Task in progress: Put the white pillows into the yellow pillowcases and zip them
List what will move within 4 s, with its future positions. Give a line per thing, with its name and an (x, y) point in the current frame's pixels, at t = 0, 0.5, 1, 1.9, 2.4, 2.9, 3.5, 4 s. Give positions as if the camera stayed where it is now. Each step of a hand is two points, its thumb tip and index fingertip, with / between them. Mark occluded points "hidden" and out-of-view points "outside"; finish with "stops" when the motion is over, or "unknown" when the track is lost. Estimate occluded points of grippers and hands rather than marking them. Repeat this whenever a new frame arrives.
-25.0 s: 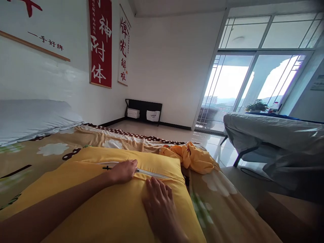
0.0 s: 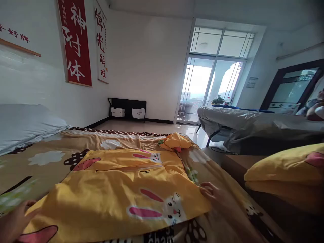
yellow rabbit-print pillowcase: (122, 189) (121, 191) (120, 194) (126, 189) (127, 184) (130, 171) stops

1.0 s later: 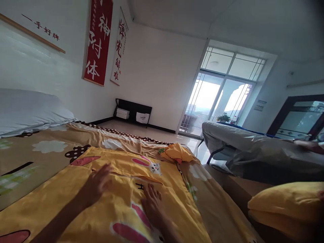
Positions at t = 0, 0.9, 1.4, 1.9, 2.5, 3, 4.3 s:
yellow rabbit-print pillowcase: (116, 196) (123, 192) (124, 187) (129, 174) stops
left hand: (105, 179)/(109, 170) (120, 177)/(121, 170) (114, 184)/(117, 175) (133, 171)/(137, 166) (129, 176)/(135, 170) stops

